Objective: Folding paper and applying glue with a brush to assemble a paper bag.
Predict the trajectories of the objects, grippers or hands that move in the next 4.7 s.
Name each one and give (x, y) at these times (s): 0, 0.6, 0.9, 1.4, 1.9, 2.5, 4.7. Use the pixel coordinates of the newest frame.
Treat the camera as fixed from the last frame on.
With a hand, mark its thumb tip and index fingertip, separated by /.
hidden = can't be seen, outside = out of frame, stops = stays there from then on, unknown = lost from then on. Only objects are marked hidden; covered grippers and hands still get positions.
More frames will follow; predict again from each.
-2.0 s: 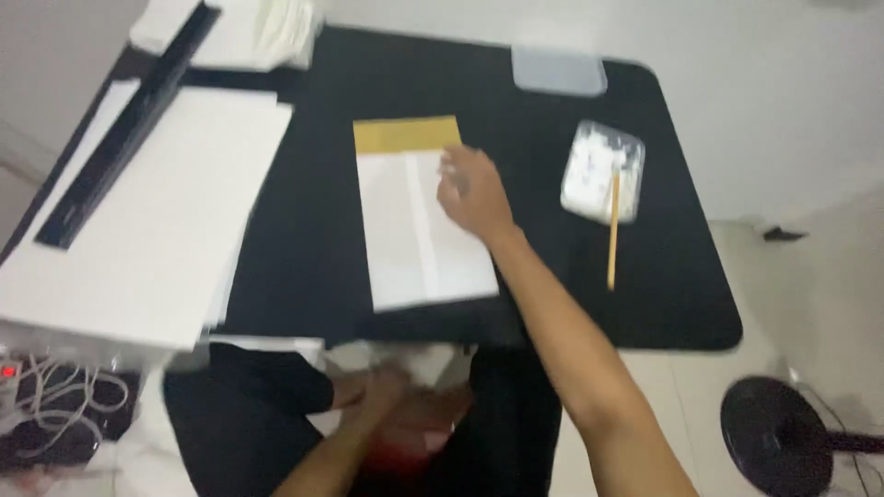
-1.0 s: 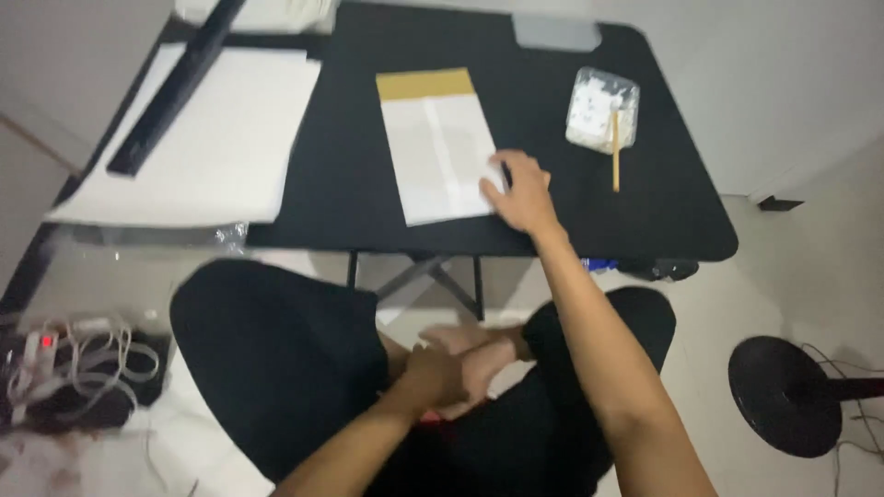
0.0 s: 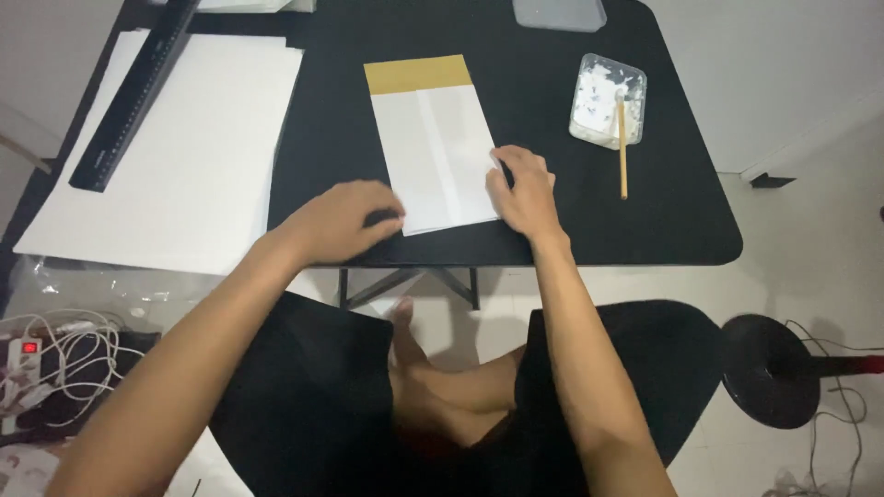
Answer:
left hand: (401, 221)/(401, 210) (376, 196)/(381, 189) (380, 238)/(405, 215) (365, 251)/(411, 257) (395, 179)/(404, 178) (393, 170)/(407, 168) (380, 174)/(406, 175)
right hand: (491, 170)/(492, 154) (492, 178)/(497, 162) (491, 178)/(493, 162) (494, 172)/(488, 167) (475, 200)/(487, 181) (459, 168)/(432, 165) (467, 410)/(469, 416)

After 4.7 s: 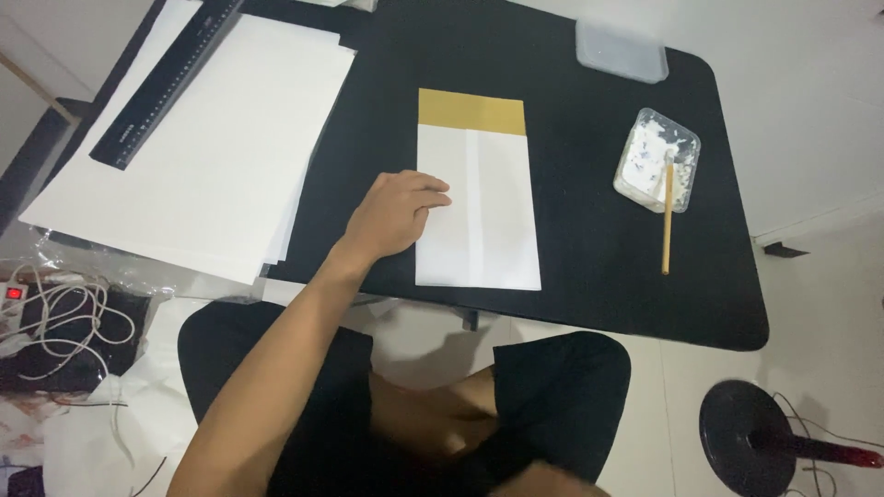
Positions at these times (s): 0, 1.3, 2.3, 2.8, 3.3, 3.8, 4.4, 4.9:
left hand: (421, 203)/(446, 205) (445, 206)/(445, 200) (447, 196)/(443, 199) (450, 195)/(444, 200) (448, 195)/(446, 199) (445, 196)/(444, 197) (454, 200)/(447, 203) (454, 207)/(443, 213)
right hand: (469, 448)/(469, 453) (402, 340)/(426, 280) (445, 335)/(473, 288) (440, 323)/(473, 281) (469, 307)/(501, 275) (451, 297)/(477, 284) (445, 290)/(468, 273) (440, 299)/(462, 283)

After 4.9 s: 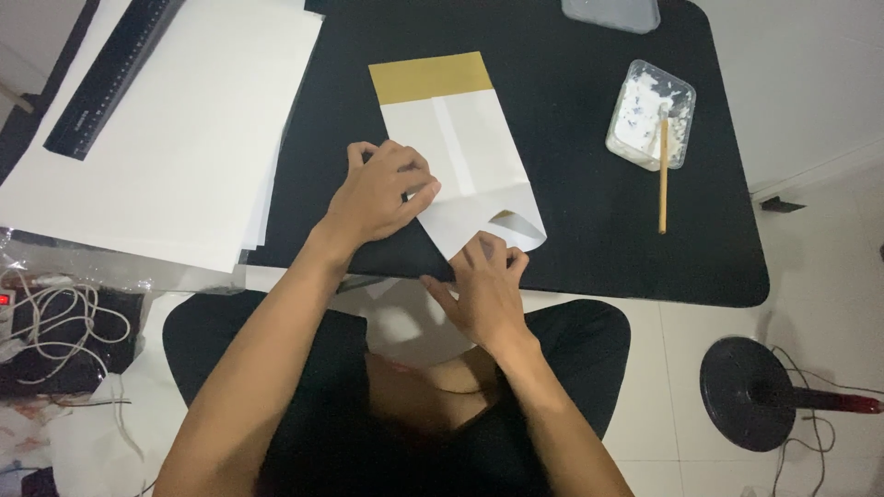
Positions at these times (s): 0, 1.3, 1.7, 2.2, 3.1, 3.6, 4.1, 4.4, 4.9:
left hand: (438, 186)/(428, 193) (435, 177)/(418, 211) (436, 177)/(418, 208) (517, 183)/(500, 196) (420, 190)/(404, 210) (416, 202)/(414, 203) (415, 199)/(410, 205) (414, 197)/(410, 203) (415, 193)/(415, 195)
right hand: (426, 282)/(449, 266) (435, 274)/(454, 249) (432, 278)/(450, 263) (430, 275)/(451, 262) (426, 271)/(451, 227) (434, 257)/(458, 221) (532, 190)/(518, 174) (528, 195)/(516, 185) (523, 203)/(520, 190)

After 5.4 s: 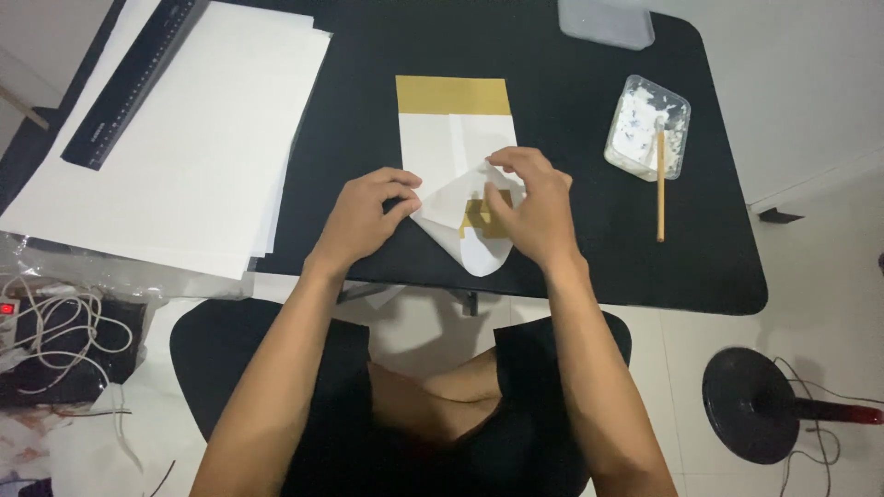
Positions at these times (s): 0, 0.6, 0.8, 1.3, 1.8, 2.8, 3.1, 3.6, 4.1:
left hand: (419, 200)/(418, 205) (419, 200)/(417, 203) (419, 201)/(418, 204) (412, 197)/(408, 200) (413, 196)/(405, 197) (411, 188)/(412, 186) stops
right hand: (490, 189)/(492, 158) (489, 167)/(483, 165) (495, 164)/(489, 159) (538, 212)/(526, 202) (535, 230)/(520, 210) (514, 243)/(505, 213) (486, 264)/(473, 244) (480, 258)/(474, 254) (473, 272)/(462, 259)

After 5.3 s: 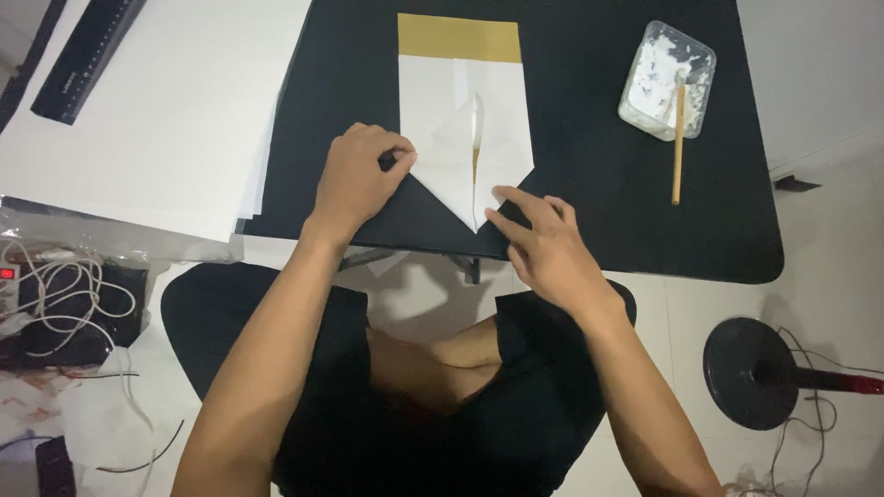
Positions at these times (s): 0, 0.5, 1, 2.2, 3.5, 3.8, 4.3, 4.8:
right hand: (518, 244)/(488, 215) (509, 252)/(481, 235) (501, 234)/(482, 217) (440, 246)/(439, 216) (439, 283)/(472, 232) (491, 245)/(501, 209) (527, 215)/(518, 183) (509, 251)/(491, 225)

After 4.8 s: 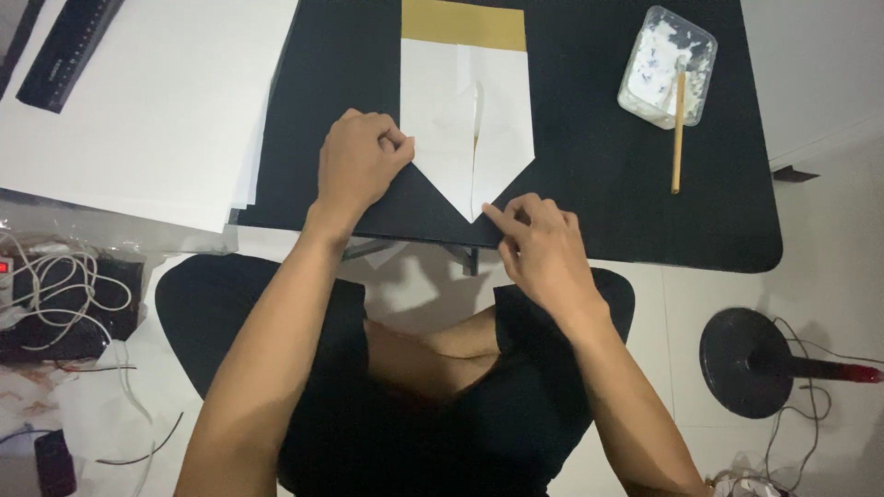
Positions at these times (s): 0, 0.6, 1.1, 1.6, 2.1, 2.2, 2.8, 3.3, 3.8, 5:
left hand: (403, 137)/(399, 147) (403, 138)/(398, 150) (409, 139)/(397, 149) (410, 140)/(399, 146) (475, 113)/(465, 69) (473, 108)/(474, 81) (473, 86)/(473, 87) (463, 99)/(481, 79) (470, 69)/(484, 64) (406, 143)/(409, 138)
right hand: (510, 242)/(491, 215) (507, 249)/(475, 228) (548, 209)/(530, 185) (523, 130)/(514, 121) (526, 129)/(515, 127) (524, 128)/(514, 127) (518, 129)/(512, 130) (516, 131)/(512, 131) (515, 129)/(512, 130) (523, 146)/(520, 136)

